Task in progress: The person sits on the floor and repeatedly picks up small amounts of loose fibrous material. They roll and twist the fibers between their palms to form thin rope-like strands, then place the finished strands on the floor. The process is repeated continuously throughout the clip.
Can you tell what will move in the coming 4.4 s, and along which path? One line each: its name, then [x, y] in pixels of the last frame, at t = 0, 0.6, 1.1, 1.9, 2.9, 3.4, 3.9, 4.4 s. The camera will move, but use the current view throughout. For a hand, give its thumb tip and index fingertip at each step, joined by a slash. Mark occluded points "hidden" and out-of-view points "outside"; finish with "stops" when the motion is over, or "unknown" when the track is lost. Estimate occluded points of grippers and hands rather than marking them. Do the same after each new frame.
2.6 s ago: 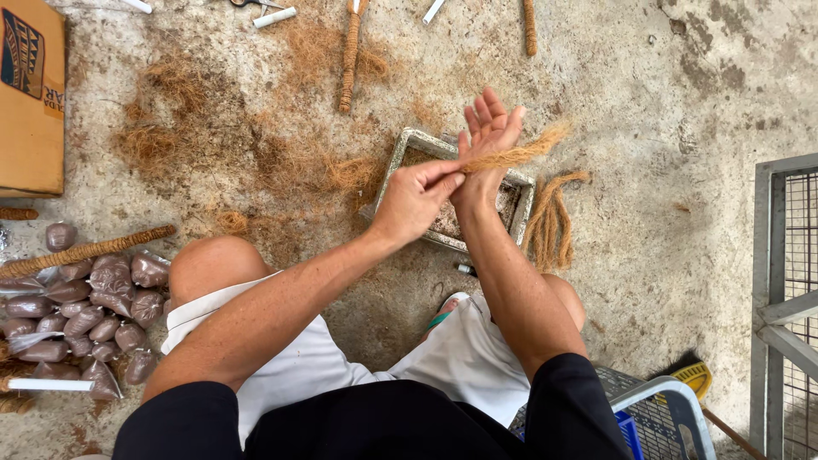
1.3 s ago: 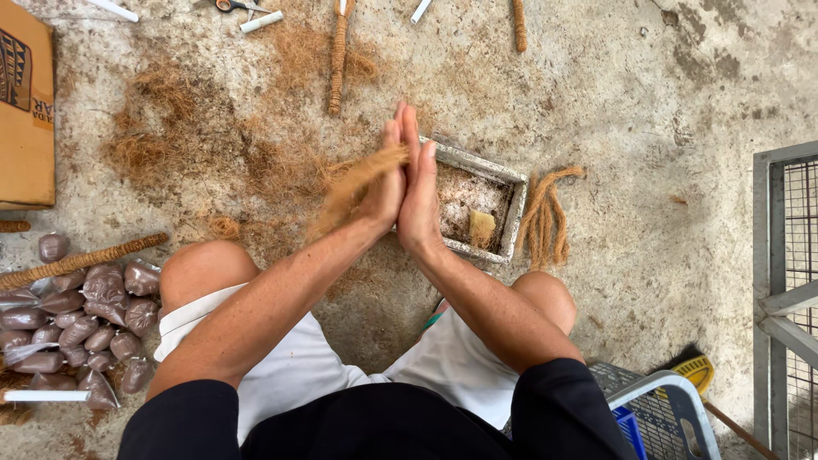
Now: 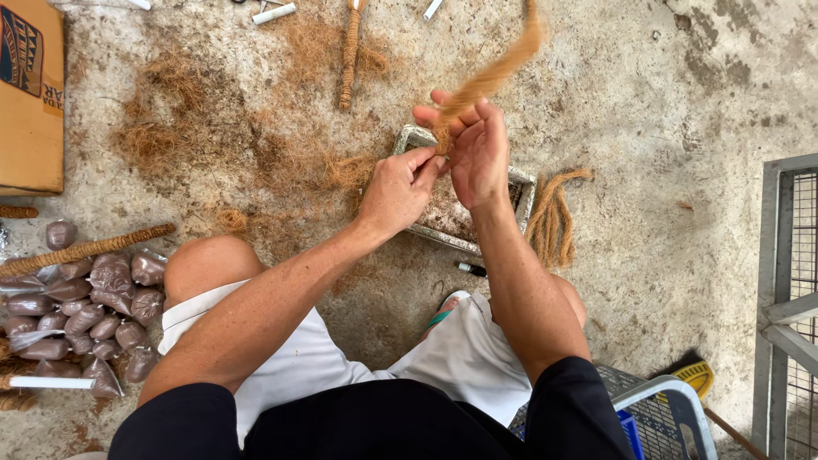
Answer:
long coconut fiber strand: [476, 87] [473, 92] [440, 159] [448, 109] [459, 168] [470, 157] [423, 125] [437, 129]
left hand: [438, 164]/[442, 172] [408, 133]/[407, 99] [405, 131]/[420, 91] [437, 154]/[443, 138] [448, 184]/[457, 120] [467, 168]/[475, 147] [404, 116]/[402, 78] [459, 192]/[465, 129]
right hand: [481, 107]/[447, 92] [461, 119]/[451, 90] [461, 142]/[437, 102] [490, 109]/[462, 90] [501, 125]/[488, 76] [523, 102]/[505, 71] [436, 123]/[426, 104] [526, 130]/[512, 71]

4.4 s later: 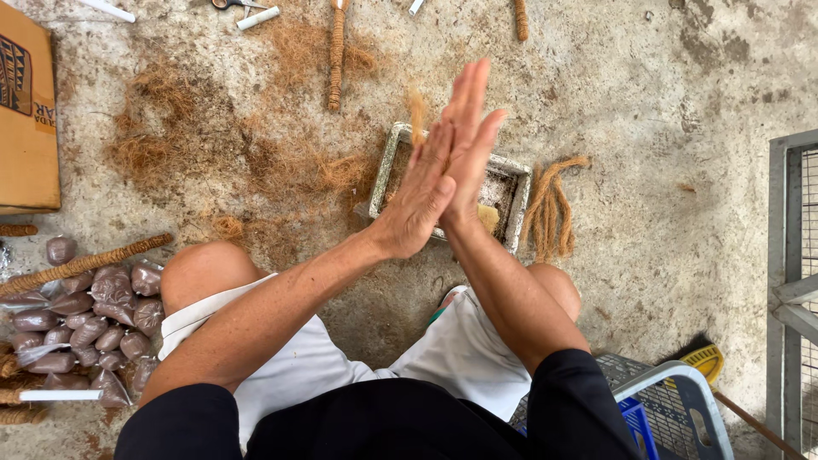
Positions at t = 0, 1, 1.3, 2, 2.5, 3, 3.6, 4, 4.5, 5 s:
long coconut fiber strand: [418, 125] [416, 112] [572, 108] hidden hidden hidden hidden hidden hidden hidden
coconut fiber bunch: [339, 170] [339, 170] [339, 170] [339, 170] [339, 170] [352, 135] [370, 91] [390, 126] [357, 122] [351, 114]
left hand: [443, 187]/[447, 124] [368, 101]/[345, 59] [351, 102]/[338, 68] [335, 92]/[334, 75] [307, 85]/[307, 68] [315, 80]/[315, 66] [351, 87]/[317, 62] [375, 107]/[381, 98] [330, 84]/[337, 81] [335, 84]/[344, 86]
right hand: [506, 121]/[490, 63] [434, 147]/[429, 137] [564, 130]/[566, 121] [521, 121]/[533, 111] [358, 191]/[336, 154] [334, 176]/[331, 163] [364, 108]/[372, 91] [413, 155]/[410, 141] [391, 192]/[389, 183] [375, 212]/[376, 207]

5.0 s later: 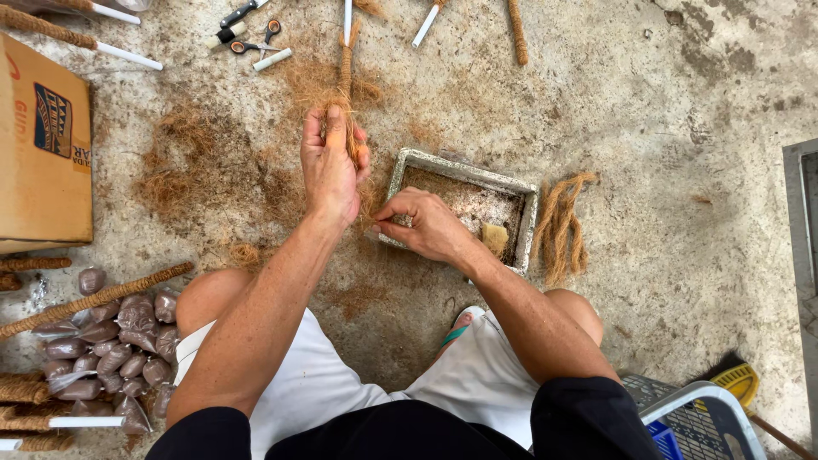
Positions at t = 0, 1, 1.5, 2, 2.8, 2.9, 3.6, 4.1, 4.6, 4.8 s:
coconut fiber bunch: [350, 138] [433, 147] [429, 139] [396, 170] [398, 196] [401, 192] [395, 159] [371, 149] [396, 155] [442, 186]
left hand: [336, 111]/[345, 112] [420, 176]/[423, 142] [417, 167]/[407, 112] [359, 119]/[359, 92] [424, 188]/[420, 133] [436, 194]/[435, 141] [404, 178]/[411, 161] [342, 142]/[352, 99] [379, 166]/[400, 134] [426, 208]/[440, 145]
right hand: [379, 229]/[380, 224] [454, 137]/[454, 127] [423, 151]/[426, 136] [407, 172]/[390, 161] [459, 163]/[437, 119] [471, 155]/[457, 107] [433, 149]/[420, 126] [383, 178]/[377, 156] [434, 171]/[401, 135] [479, 150]/[459, 97]

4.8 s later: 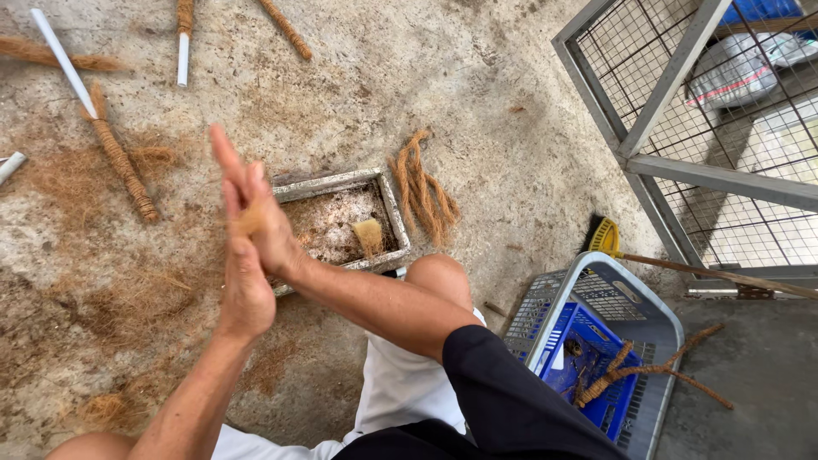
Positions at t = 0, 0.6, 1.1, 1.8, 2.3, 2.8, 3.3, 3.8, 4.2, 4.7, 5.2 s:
coconut fiber bunch: [252, 220] [194, 181] [224, 181] [246, 185] [319, 193] [221, 173] [185, 170] [240, 169] [208, 201] [246, 231] [225, 175]
left hand: [233, 252]/[227, 183] [212, 187]/[207, 171] [155, 187]/[148, 149] [259, 234]/[252, 183] [289, 222]/[282, 195] [217, 198]/[205, 180] [196, 194]/[186, 182] [222, 207]/[216, 192] [146, 196]/[146, 165] [280, 241]/[261, 185] [230, 205]/[230, 187]
right hand: [259, 174]/[225, 130] [239, 168]/[223, 143] [225, 202]/[207, 190] [288, 176]/[262, 147] [308, 147]/[275, 128] [235, 194]/[224, 185] [218, 226]/[209, 195] [242, 171]/[238, 145] [222, 206]/[195, 193] [298, 151]/[272, 118] [242, 171]/[231, 145]

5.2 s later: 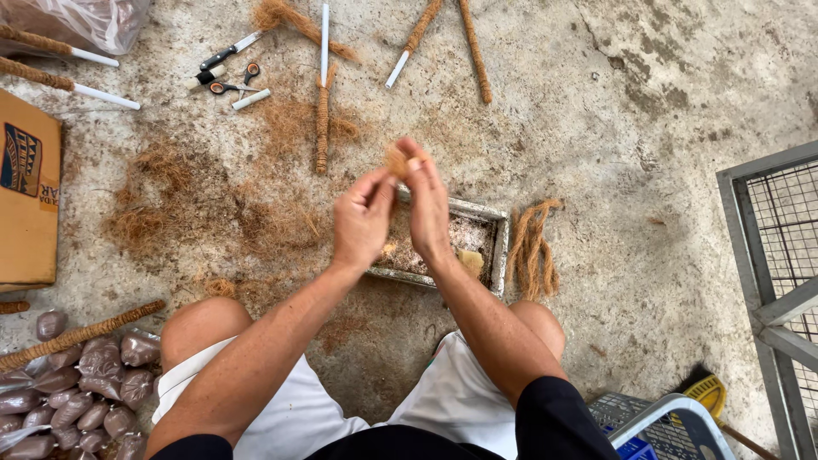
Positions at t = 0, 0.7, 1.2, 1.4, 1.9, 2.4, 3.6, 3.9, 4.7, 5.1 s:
coconut fiber bunch: [397, 164] [365, 187] [450, 194] [424, 169] [395, 176] [388, 211] [415, 153] [392, 157] [431, 209] [455, 210]
left hand: [390, 189]/[395, 175] [341, 158]/[343, 133] [430, 221]/[436, 189] [411, 208]/[417, 199] [364, 171]/[360, 140] [417, 224]/[417, 169] [362, 156]/[374, 140] [346, 153]/[380, 145] [427, 239]/[426, 206] [430, 236]/[434, 210]
right hand: [415, 166]/[411, 142] [372, 201]/[358, 187] [480, 166]/[464, 129] [457, 162]/[436, 137] [398, 175]/[390, 165] [456, 181]/[439, 145] [411, 170]/[399, 148] [391, 187]/[380, 165] [481, 175]/[474, 137] [493, 175]/[470, 147]

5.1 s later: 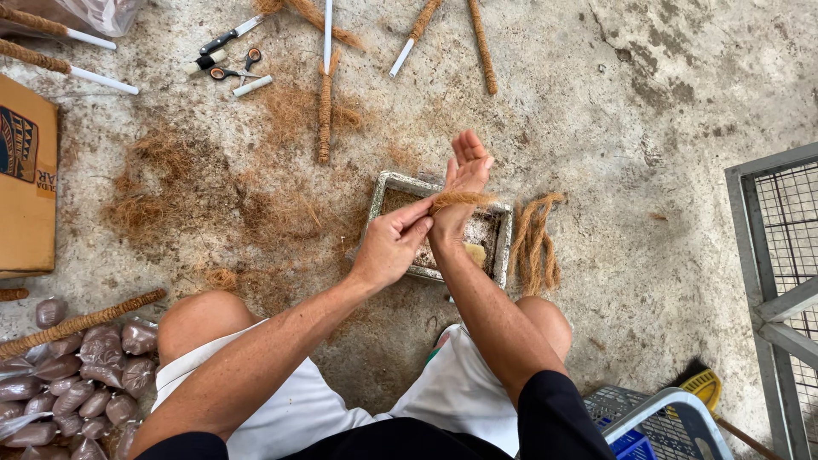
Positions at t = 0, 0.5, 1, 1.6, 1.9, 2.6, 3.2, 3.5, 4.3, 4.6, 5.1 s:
coconut fiber bunch: [454, 199] [424, 158] [518, 140] [546, 238] stops
small coconut fiber tuft: [221, 277] [221, 277] [221, 277] [221, 277] [221, 277] [221, 277] [208, 270] [235, 217] [376, 192] [371, 176] [369, 182]
left hand: [429, 225]/[435, 199] [408, 197]/[410, 179] [389, 194]/[377, 170] [351, 174]/[343, 150] [299, 145]/[290, 129] [138, 154]/[151, 155] [133, 133]/[145, 134] [206, 131]/[200, 120] [384, 184]/[382, 181] [362, 169]/[363, 162] [380, 188]/[375, 173]
right hand: [495, 164]/[472, 135] [442, 162]/[425, 140] [513, 140]/[513, 128] [591, 183]/[611, 184] [482, 160]/[486, 153] [278, 300]/[267, 280] [245, 281]/[245, 274] [294, 215]/[298, 214] [381, 207]/[386, 185] [403, 193]/[400, 183] [388, 197]/[391, 176]

